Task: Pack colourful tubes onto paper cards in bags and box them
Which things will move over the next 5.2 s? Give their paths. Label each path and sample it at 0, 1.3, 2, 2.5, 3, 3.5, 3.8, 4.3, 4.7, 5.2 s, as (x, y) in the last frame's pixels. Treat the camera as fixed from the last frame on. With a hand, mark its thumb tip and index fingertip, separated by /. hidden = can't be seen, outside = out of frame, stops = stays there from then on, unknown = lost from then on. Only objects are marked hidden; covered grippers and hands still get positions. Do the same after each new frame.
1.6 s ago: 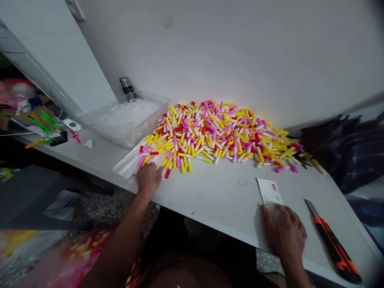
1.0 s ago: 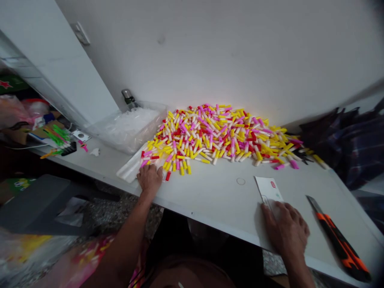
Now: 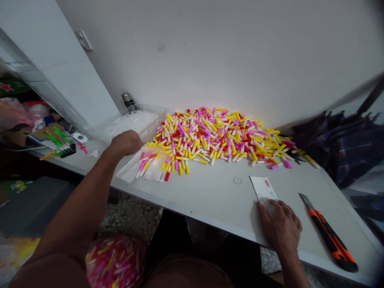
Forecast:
white paper card with barcode: (266, 198) (273, 211) (266, 223) (265, 231) (264, 232) (266, 232) (261, 228) (247, 215) (233, 205) (225, 203)
small clear plastic bag: (148, 154) (212, 197) (209, 201) (209, 202) (210, 203) (210, 204) (210, 204) (207, 200) (202, 198) (203, 198)
left hand: (142, 145)/(138, 148) (216, 201)/(216, 202) (224, 202)/(223, 205) (224, 204)/(223, 206) (225, 205)/(225, 209) (225, 205)/(224, 208) (225, 206)/(225, 209) (224, 205)/(223, 208) (218, 200)/(217, 204) (219, 199)/(218, 203)
right hand: (262, 204)/(269, 201) (270, 209)/(288, 205) (272, 222)/(273, 216) (270, 226)/(270, 217) (262, 223)/(259, 216) (265, 224)/(262, 216) (258, 219)/(256, 212) (246, 210)/(244, 205) (243, 202)/(243, 189) (239, 197)/(238, 189)

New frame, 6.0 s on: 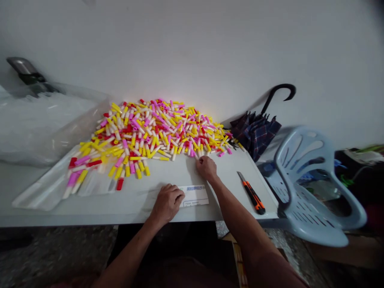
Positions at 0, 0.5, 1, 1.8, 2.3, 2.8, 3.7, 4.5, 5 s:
pink-capped tube: (198, 157) (212, 181) (193, 196) (184, 196) (181, 198) hidden hidden hidden hidden
pink-capped tube: hidden (193, 155) (193, 155) (193, 155) (193, 155) (193, 155) (209, 175) (212, 185) (184, 193)
right hand: (198, 160)/(198, 162) (219, 188)/(220, 193) (202, 199)/(203, 202) (195, 205)/(185, 198) (188, 205)/(183, 202) (195, 176)/(194, 178) (209, 167)/(209, 164) (214, 187)/(214, 190) (191, 198)/(189, 198)

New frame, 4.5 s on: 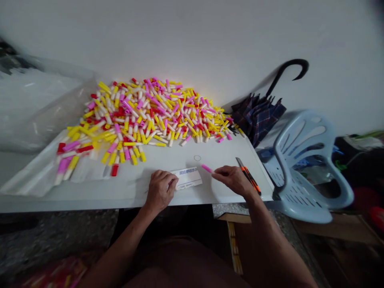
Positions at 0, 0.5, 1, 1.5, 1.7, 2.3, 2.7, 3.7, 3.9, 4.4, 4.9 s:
pink-capped tube: (209, 170) (180, 179) (177, 184) (174, 184) hidden hidden hidden hidden hidden hidden hidden
pink-capped tube: (186, 141) (186, 141) (186, 141) (186, 141) (186, 141) (190, 141) (205, 170) (176, 180) (176, 180) hidden hidden
right hand: (211, 172)/(211, 174) (188, 183)/(185, 183) (185, 189)/(180, 187) (180, 193)/(172, 191) (183, 182)/(180, 183) (187, 146)/(189, 147) (205, 174)/(206, 177) (180, 191)/(177, 175) (181, 192)/(176, 174) (200, 151)/(197, 152) (203, 144)/(202, 147)

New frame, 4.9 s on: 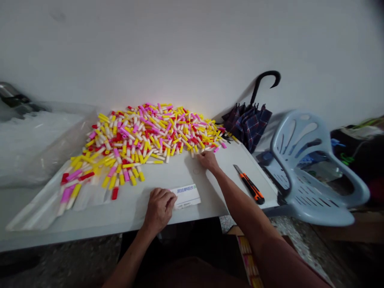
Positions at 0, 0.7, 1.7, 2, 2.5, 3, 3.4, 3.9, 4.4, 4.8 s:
white paper card with barcode: (180, 197) (177, 196) (178, 197) (178, 196) (178, 196) (177, 197) (175, 197) (175, 194) (171, 195) (170, 193)
small clear plastic bag: (160, 202) (159, 201) (158, 203) (158, 202) (158, 203) (158, 203) (156, 202) (156, 202) (153, 202) (151, 204)
yellow-capped tube: (200, 153) (178, 194) (173, 195) (172, 195) hidden hidden hidden hidden hidden hidden
yellow-capped tube: hidden (192, 153) (196, 153) (198, 184) (175, 195) (174, 197) (172, 196) hidden hidden hidden
left hand: (175, 196)/(176, 199) (175, 195)/(176, 197) (174, 195)/(174, 199) (173, 194)/(174, 198) (174, 196)/(175, 199) (174, 197)/(174, 201) (174, 197)/(173, 200) (171, 196)/(171, 201) (170, 195)/(169, 200) (168, 194)/(169, 198)
right hand: (199, 156)/(199, 159) (185, 199)/(184, 200) (193, 155)/(196, 158) (203, 185)/(207, 189) (183, 200)/(185, 206) (182, 201)/(177, 203) (179, 207)/(177, 185) (176, 204)/(172, 184) (175, 206)/(169, 186) (174, 207)/(168, 183)

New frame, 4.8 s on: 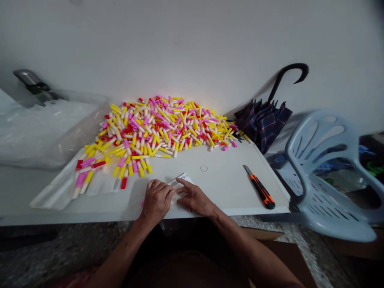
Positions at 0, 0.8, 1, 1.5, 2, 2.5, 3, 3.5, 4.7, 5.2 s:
yellow-capped tube: hidden (180, 151) (180, 150) (190, 186) (177, 194) (177, 198) (176, 198) hidden (169, 194) (168, 197)
red-capped tube: hidden hidden hidden hidden hidden hidden hidden hidden (221, 144) (213, 169)
left hand: (174, 189)/(175, 193) (173, 189)/(173, 193) (173, 189)/(173, 193) (175, 189)/(175, 193) (176, 189)/(176, 193) (177, 190)/(177, 195) (177, 193)/(176, 196) (176, 191)/(176, 197) (167, 204)/(170, 202) (173, 188)/(173, 186)
right hand: (179, 202)/(175, 178) (179, 154)/(182, 155) (178, 154)/(179, 157) (197, 189)/(198, 192) (185, 196)/(186, 200) (182, 203)/(181, 206) (181, 204)/(177, 202) (180, 209)/(174, 206) (220, 144)/(220, 145) (214, 167)/(213, 164)

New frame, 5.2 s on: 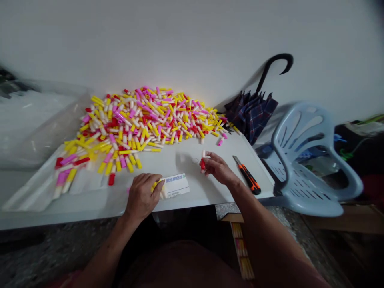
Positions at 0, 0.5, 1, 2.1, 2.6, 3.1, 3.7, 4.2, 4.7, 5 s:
white paper card with barcode: (169, 187) (170, 186) (172, 186) (171, 186) (173, 182) (175, 176) (174, 175) (175, 183) (200, 139) (213, 162)
small clear plastic bag: (145, 192) (146, 192) (148, 192) (148, 192) (149, 191) (151, 187) (151, 195) (162, 213) (163, 221) (163, 202)
pink-capped tube: hidden hidden hidden hidden (135, 193) (138, 190) (139, 204) (154, 234) (154, 241) (161, 219)
pink-capped tube: hidden hidden hidden hidden (140, 190) (143, 187) (145, 200) (157, 226) (158, 235) (162, 214)
pink-capped tube: hidden hidden hidden hidden hidden hidden (150, 197) (161, 219) (160, 229) (163, 210)
yellow-capped tube: hidden hidden hidden hidden hidden hidden (156, 194) (164, 211) (164, 223) (164, 204)
yellow-capped tube: hidden hidden hidden hidden hidden hidden (161, 191) (167, 204) (167, 216) (165, 198)
yellow-capped tube: (158, 190) (163, 188) (163, 189) hidden hidden hidden (166, 187) (170, 199) (169, 209) (166, 191)
red-capped tube: (203, 161) (192, 169) (183, 179) (170, 189) (167, 183) (169, 176) (170, 183) (173, 193) (173, 203) (168, 184)
left hand: (163, 181)/(163, 179) (168, 186)/(166, 182) (169, 184)/(167, 187) (169, 186)/(168, 188) (169, 181)/(168, 185) (172, 176)/(170, 182) (170, 179)/(164, 182) (176, 188)/(174, 192) (177, 196)/(173, 204) (169, 178)/(169, 184)
right hand: (204, 158)/(203, 156) (192, 171)/(193, 160) (189, 180)/(192, 180) (176, 193)/(174, 194) (173, 194)/(169, 191) (174, 184)/(170, 182) (176, 186)/(171, 183) (180, 169)/(184, 181) (216, 122)/(214, 134) (221, 146)/(229, 143)

